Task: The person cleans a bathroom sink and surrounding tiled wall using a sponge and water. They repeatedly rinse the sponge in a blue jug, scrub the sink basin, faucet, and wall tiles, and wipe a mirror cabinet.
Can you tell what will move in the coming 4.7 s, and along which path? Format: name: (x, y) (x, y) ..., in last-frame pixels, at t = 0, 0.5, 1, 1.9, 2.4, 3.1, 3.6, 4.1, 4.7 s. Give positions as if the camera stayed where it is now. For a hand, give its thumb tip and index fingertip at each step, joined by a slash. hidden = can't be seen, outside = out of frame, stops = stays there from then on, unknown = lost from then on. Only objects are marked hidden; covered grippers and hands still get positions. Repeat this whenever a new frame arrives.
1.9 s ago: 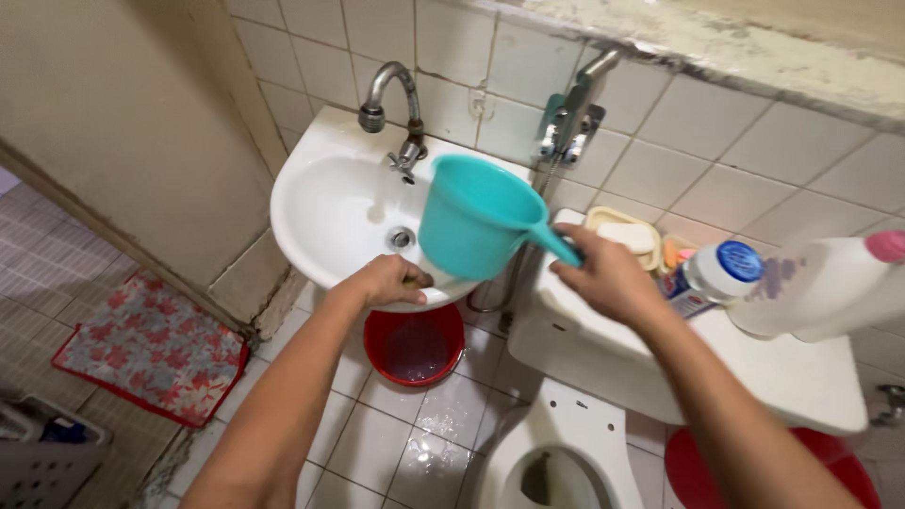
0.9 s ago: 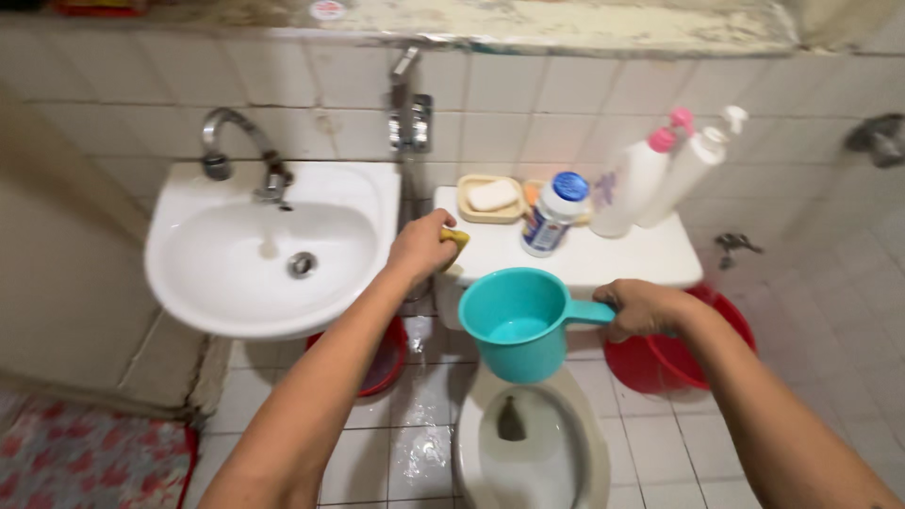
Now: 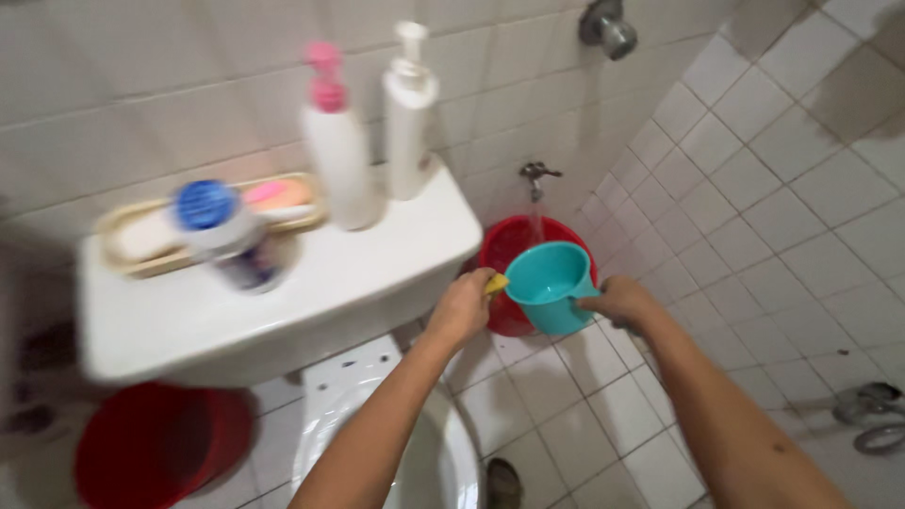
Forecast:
teal plastic water dipper: (552, 286) (559, 255) (553, 259) (553, 259) (553, 259) (542, 270) (547, 257) (539, 259) (579, 199)
yellow and green sponge: (495, 284) (514, 271) (513, 256) (509, 257) (510, 257) (508, 261) (508, 266) (517, 261) (563, 195)
left hand: (487, 295)/(493, 274) (513, 276)/(512, 263) (512, 258)/(507, 246) (509, 260)/(504, 248) (510, 260)/(506, 248) (508, 261)/(504, 251) (509, 265)/(504, 255) (518, 264)/(513, 252) (570, 201)/(555, 183)
right hand: (578, 305)/(601, 309) (565, 284)/(570, 290) (538, 186)/(543, 166) (538, 177)/(544, 181) (543, 175)/(543, 178) (538, 299)/(555, 305) (554, 299)/(557, 291) (544, 298)/(553, 301) (616, 255)/(613, 251)

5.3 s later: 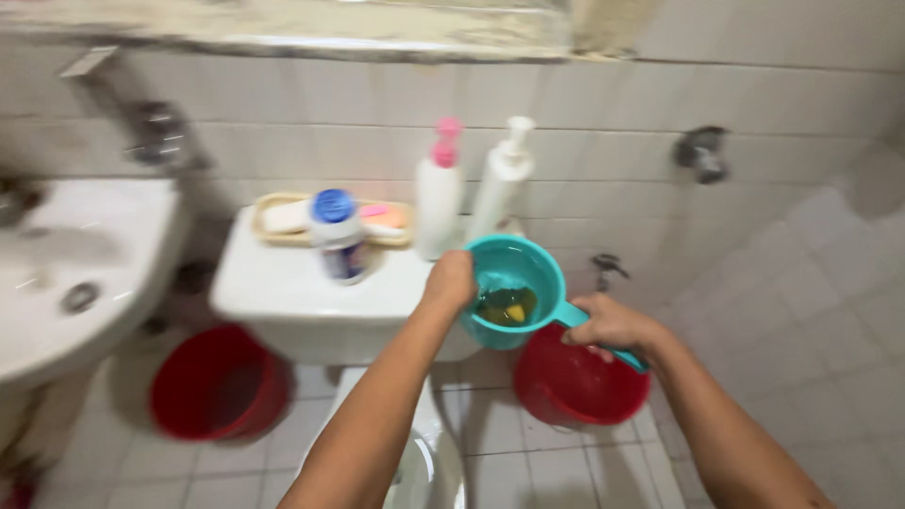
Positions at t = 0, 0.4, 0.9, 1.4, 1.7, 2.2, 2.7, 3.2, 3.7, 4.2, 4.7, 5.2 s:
teal plastic water dipper: (509, 290) (406, 309) (119, 256) (96, 283) (97, 295) (101, 280) (86, 267) stops
yellow and green sponge: (506, 305) (385, 324) (81, 267) (68, 286) (61, 291) (100, 278) (9, 273) (60, 277) outside hidden hidden hidden
left hand: (466, 277)/(469, 271) (357, 297)/(357, 289) (42, 263)/(39, 232) (38, 303)/(35, 275) (23, 304)/(29, 281) (18, 282)/(14, 268) outside (11, 286)/outside outside outside outside outside
right hand: (567, 341)/(565, 333) (460, 350)/(462, 346) (180, 295)/(199, 288) (122, 303)/(147, 288) (71, 277)/(83, 266) (94, 279)/(124, 279) (41, 240)/(58, 253) (109, 301)/(126, 299) outside outside outside outside

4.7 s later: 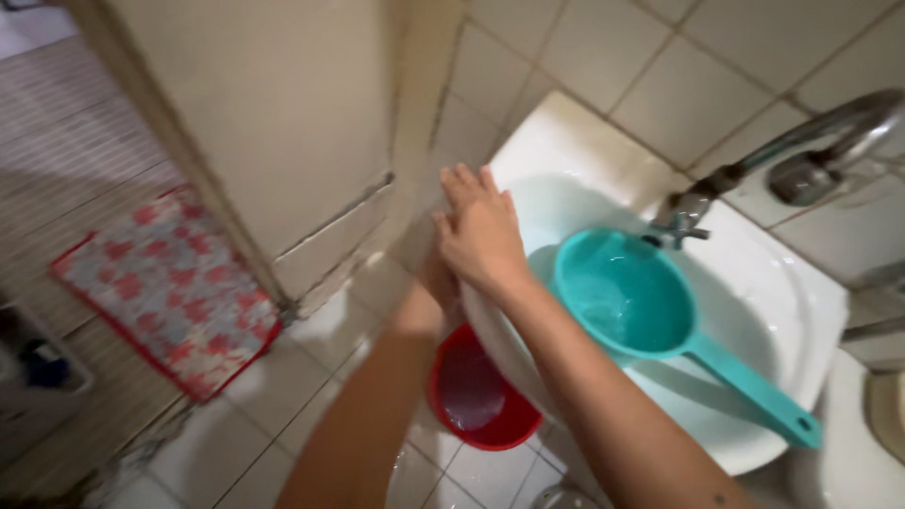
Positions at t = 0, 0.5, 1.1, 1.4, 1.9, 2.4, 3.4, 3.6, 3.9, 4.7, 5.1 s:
left hand: (466, 202)/(487, 196) (438, 298)/(462, 278) (515, 360)/(544, 330) (485, 331)/(509, 294) (628, 390)/(647, 391) (662, 442)/(645, 455) (617, 359)/(613, 348) (610, 330)/(609, 309) (568, 310)/(580, 294) (502, 324)/(519, 306) (507, 328)/(532, 312)
right hand: (440, 221)/(449, 174) (379, 322)/(379, 289) (551, 471)/(533, 428) (624, 474)/(615, 437) (669, 410)/(646, 422) (694, 403)/(669, 381) (698, 335)/(676, 320) (709, 327)/(680, 313) (658, 341)/(638, 316) (631, 357)/(615, 334) (596, 374)/(581, 356)

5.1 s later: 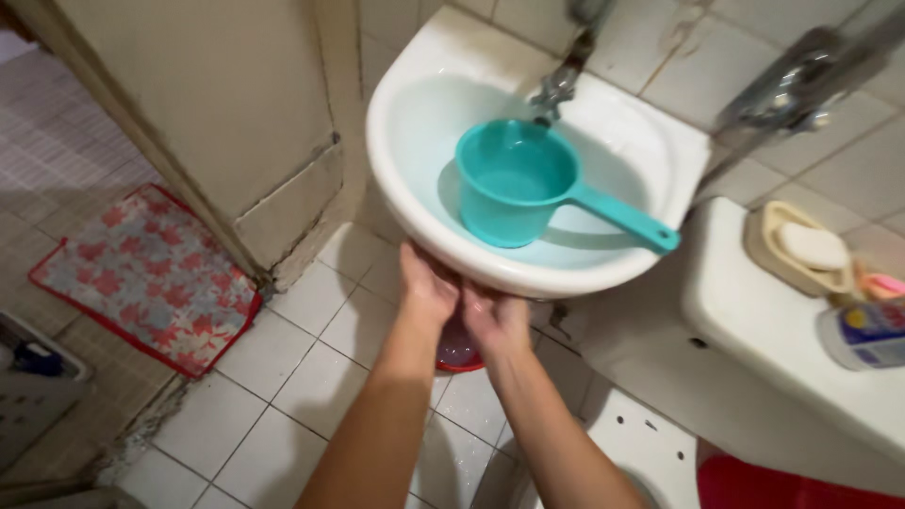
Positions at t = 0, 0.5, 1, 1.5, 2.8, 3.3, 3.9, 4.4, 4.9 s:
yellow and green sponge: hidden (553, 295) (710, 183) (504, 152) (441, 54) hidden hidden hidden hidden
left hand: (412, 234)/(439, 220) (442, 261)/(475, 241) (468, 221)/(403, 198) (422, 194)/(383, 138) (445, 84)/(454, 51) (356, 82)/(384, 88) (354, 137)/(387, 125) (363, 165)/(374, 152) (431, 262)/(459, 231)
right hand: (506, 267)/(493, 255) (575, 284)/(554, 273) (718, 181)/(717, 169) (523, 156)/(510, 152) (429, 149)/(435, 142) (364, 181)/(376, 166) (336, 197)/(348, 148) (390, 302)/(388, 300) (484, 369)/(487, 366)

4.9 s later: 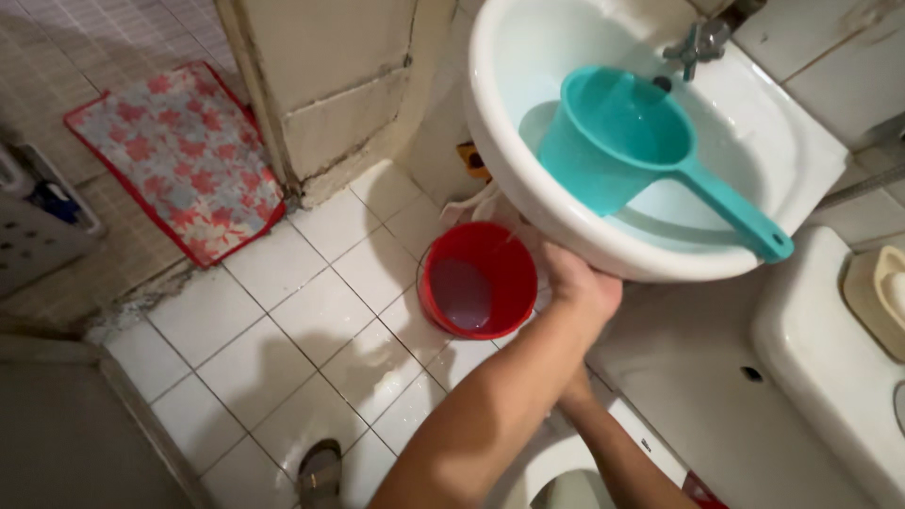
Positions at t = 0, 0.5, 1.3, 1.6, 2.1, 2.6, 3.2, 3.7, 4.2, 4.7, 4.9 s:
yellow and green sponge: hidden hidden (645, 301) (772, 326) (834, 235) outside (687, 179) outside outside outside (875, 53)
left hand: (514, 204)/(548, 180) (525, 170)/(566, 152) (601, 277)/(626, 262) (729, 301)/(714, 300) (830, 232)/(813, 209) (725, 185)/(718, 177) (604, 216)/(596, 210) (605, 225)/(601, 227) (607, 212)/(605, 213) (604, 201)/(605, 207) (622, 174)/(620, 175)
right hand: (523, 335)/(524, 333) (545, 338)/(539, 342) (686, 291)/(664, 303) (730, 314)/(715, 327) (809, 261)/(788, 263) (851, 184)/(873, 137) (668, 181)/(652, 178) outside (836, 62)/(821, 35) outside (811, 132)/(817, 113)

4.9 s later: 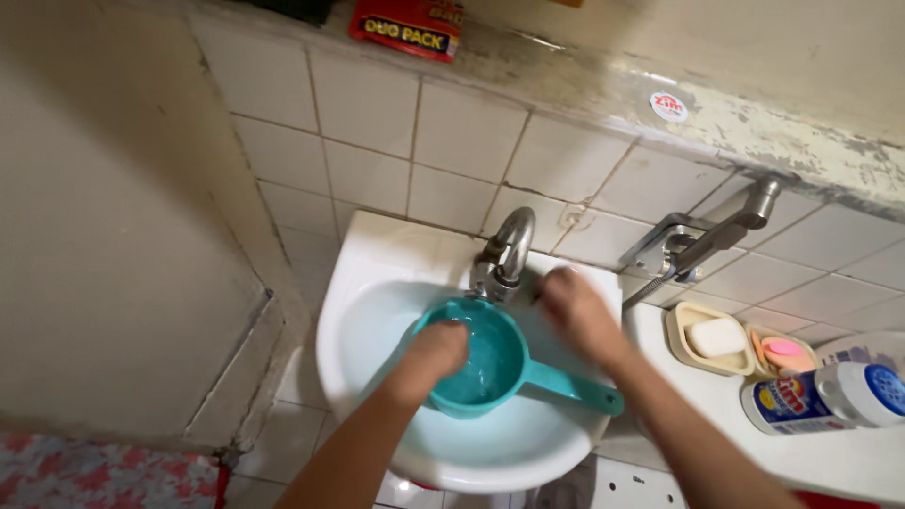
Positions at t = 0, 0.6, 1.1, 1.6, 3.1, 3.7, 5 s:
yellow and green sponge: (542, 293) (464, 330) (460, 94) (344, 46) (475, 368) (470, 383) hidden
left hand: (462, 347)/(462, 342) (458, 322)/(459, 313) (478, 118)/(450, 112) (360, 72)/(344, 64) (475, 370)/(473, 364) (503, 355)/(518, 333) (476, 367)/(486, 349)
right hand: (547, 311)/(543, 300) (474, 329)/(458, 318) (486, 327)/(478, 317) (520, 314)/(511, 312) (515, 350)/(513, 341) (519, 355)/(514, 340) (517, 346)/(540, 330)

